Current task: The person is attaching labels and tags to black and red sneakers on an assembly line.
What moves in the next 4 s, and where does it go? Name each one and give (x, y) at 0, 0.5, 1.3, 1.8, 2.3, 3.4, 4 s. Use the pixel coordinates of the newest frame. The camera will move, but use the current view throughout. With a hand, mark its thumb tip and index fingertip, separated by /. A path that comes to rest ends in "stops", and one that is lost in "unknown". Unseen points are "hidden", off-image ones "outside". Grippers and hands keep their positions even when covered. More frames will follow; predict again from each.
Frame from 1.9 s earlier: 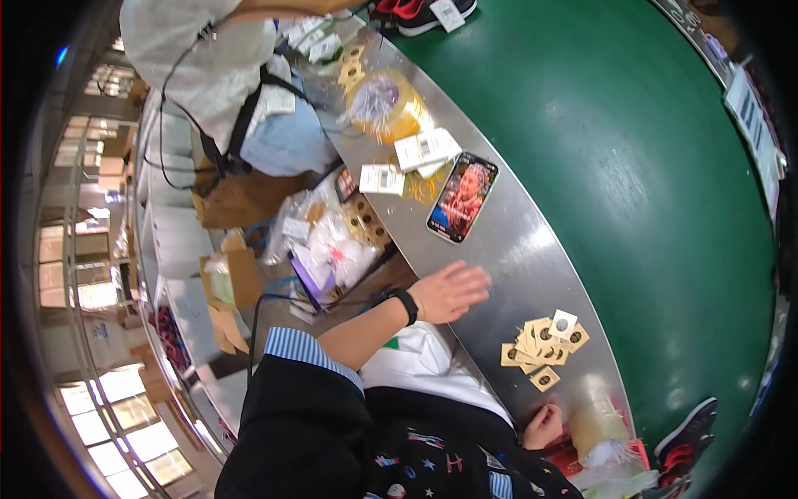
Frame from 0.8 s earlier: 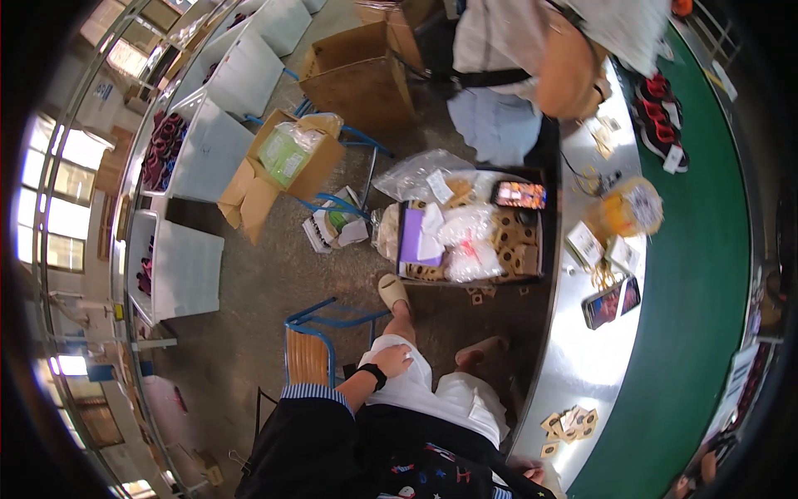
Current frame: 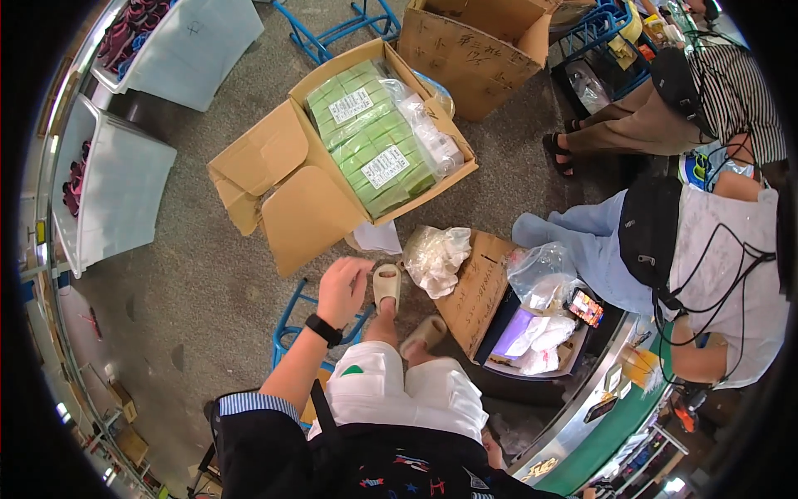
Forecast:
clear plastic bag of green tag bundles: (430, 135) (430, 135) (430, 135) (430, 135) (420, 128) (432, 226) (503, 430)
left hand: (364, 271)/(368, 266) (384, 207)/(381, 179) (355, 125)/(345, 100) (394, 146)/(394, 116) (397, 137)/(399, 116) (411, 185)/(448, 203) (502, 440)/(520, 413)
right hand: (481, 440)/(481, 440) (486, 415)/(487, 418) (464, 369)/(463, 372) (419, 179)/(432, 165) (440, 162)/(461, 140) (465, 315)/(457, 310) (462, 448)/(455, 440)

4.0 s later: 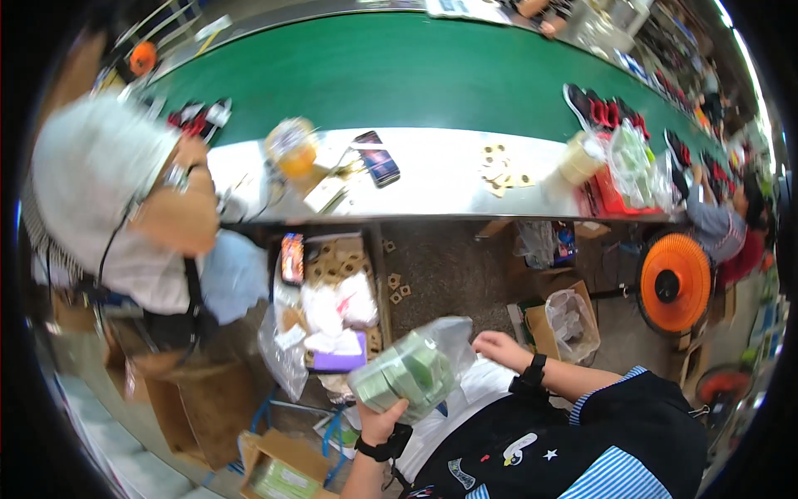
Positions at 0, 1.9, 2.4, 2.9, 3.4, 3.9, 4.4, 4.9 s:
clear plastic bag of green tag bundles: (411, 368) (475, 206) (483, 229) (494, 199) (522, 171) (473, 152) (452, 135) (459, 126)
left hand: (404, 401)/(380, 371) (461, 179)/(447, 185) (470, 217)/(451, 213) (482, 192)/(468, 190) (500, 197)/(498, 180) (457, 181)/(450, 155) (425, 130)/(416, 105) (451, 124)/(453, 134)
right hand: (476, 349)/(473, 353) (491, 340)/(491, 342) (520, 313)/(519, 316) (542, 270)/(540, 270) (564, 166)/(563, 159) (521, 149)/(518, 136) (465, 122)/(469, 129) (454, 128)/(462, 134)

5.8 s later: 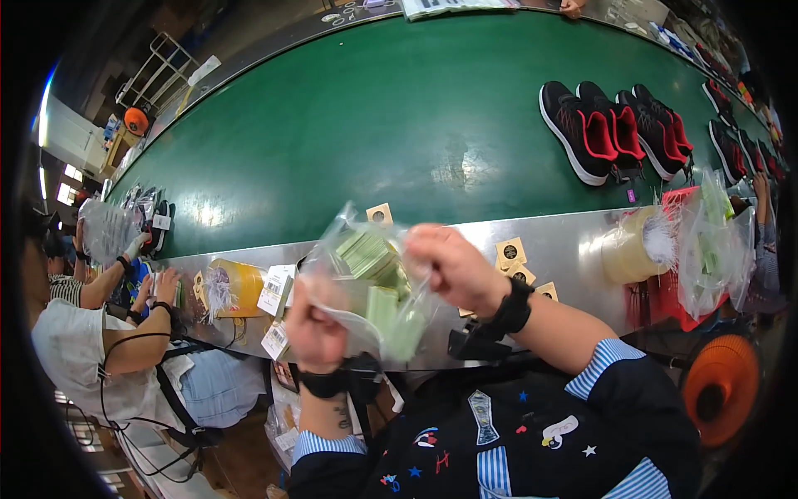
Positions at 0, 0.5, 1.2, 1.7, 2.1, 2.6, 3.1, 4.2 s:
clear plastic bag of green tag bundles: (372, 284) (358, 296) (369, 291) (364, 299) (368, 309) (371, 305) (349, 289) (300, 415)
stack of white and green barcode tags: hidden hidden (374, 302) (376, 320) (237, 336) (223, 317) (238, 318) (421, 301)
left hand: (320, 290)/(326, 299) (382, 334)/(368, 300) (379, 336)/(353, 295) (381, 343)/(375, 308) (210, 370)/(221, 330) (222, 321)/(216, 321) (240, 331)/(226, 323) (304, 446)/(299, 445)
right hand: (401, 244)/(413, 268) (378, 276)/(386, 305) (407, 282)/(403, 302) (404, 278)/(399, 297) (404, 269)/(401, 286) (413, 269)/(410, 287) (372, 238)/(362, 260) (284, 453)/(295, 448)

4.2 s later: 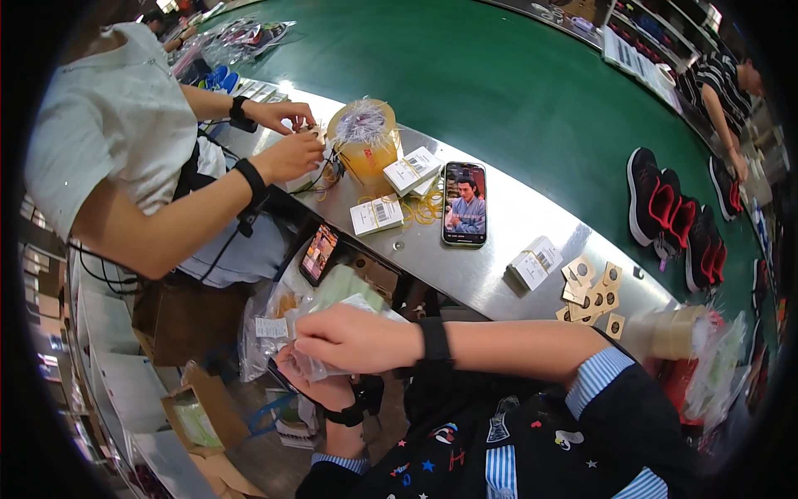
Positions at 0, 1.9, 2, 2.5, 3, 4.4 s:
stack of white and green barcode tags: (534, 263) (534, 263) (534, 263) (541, 274) (560, 314) (558, 273)
left hand: (308, 348)/(299, 344) (406, 319)/(403, 313) (421, 325)/(417, 318) (536, 292)/(546, 250) (544, 297)/(557, 294) (563, 272)/(567, 244)
right hand: (304, 346)/(317, 346) (532, 420)/(535, 417) (542, 414)/(544, 411) (572, 319)/(573, 296) (571, 304)/(564, 296) (611, 275)/(622, 256)

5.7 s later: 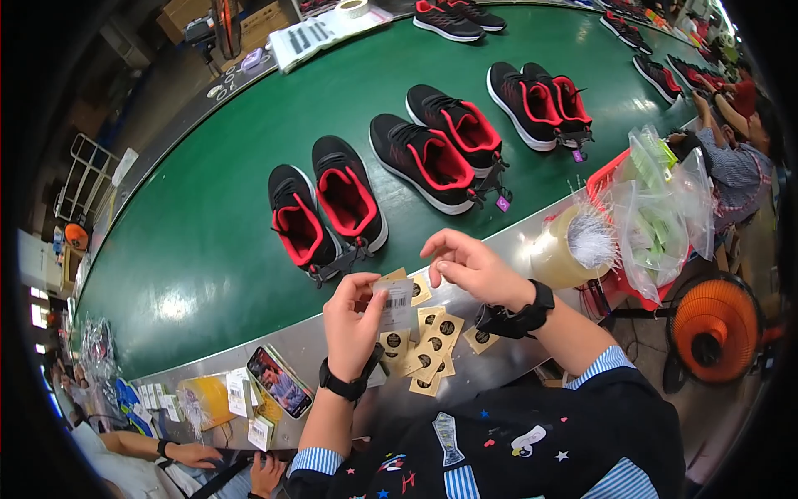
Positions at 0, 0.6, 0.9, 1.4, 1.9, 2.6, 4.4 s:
single white barcode tag: (394, 304) (400, 309) (421, 302) (424, 299) (433, 285) (440, 274) hidden
tan square tag with black round logo: (394, 278) (402, 284) (428, 272) (436, 306) hidden hidden hidden
thin plastic tag fastener: (426, 266) (428, 273) hidden hidden hidden (398, 242) hidden
black and red sneaker: (349, 196) (349, 196) (349, 196) (349, 196) (349, 196) (344, 195) (324, 220)
left hand: (383, 292)/(376, 280) (392, 297)/(384, 286) (410, 293)/(403, 282) (411, 290)/(405, 281) (419, 281)/(423, 267) (366, 239)/(345, 218) (315, 230)/(311, 221)
right hand: (440, 266)/(428, 258) (456, 284)/(430, 270) (444, 283)/(417, 265) (445, 279)/(424, 268) (448, 268)/(429, 258) (408, 246)/(406, 248) (336, 206)/(335, 207)

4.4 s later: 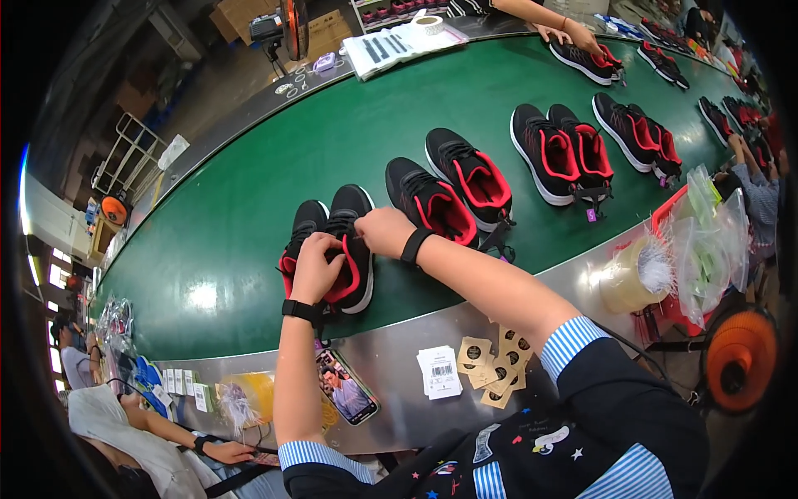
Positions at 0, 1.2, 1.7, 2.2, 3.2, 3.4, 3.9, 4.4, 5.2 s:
thin plastic tag fastener: hidden (347, 237) hidden hidden hidden hidden hidden hidden (330, 245)
left hand: (342, 256)/(339, 246) (327, 247)/(329, 239) (331, 247)/(331, 233) (329, 255)/(328, 247) (325, 253)/(327, 245) (327, 249)/(330, 238) (331, 262)/(330, 254) (332, 259)/(329, 253) (316, 233)/(318, 236)
right hand: (364, 233)/(364, 234) (355, 236)/(353, 237) (350, 230)/(350, 231) (351, 241)/(351, 241) (353, 239)/(352, 240) (354, 232)/(353, 234) (352, 252)/(352, 253) (345, 250)/(347, 250) (336, 245)/(334, 248)

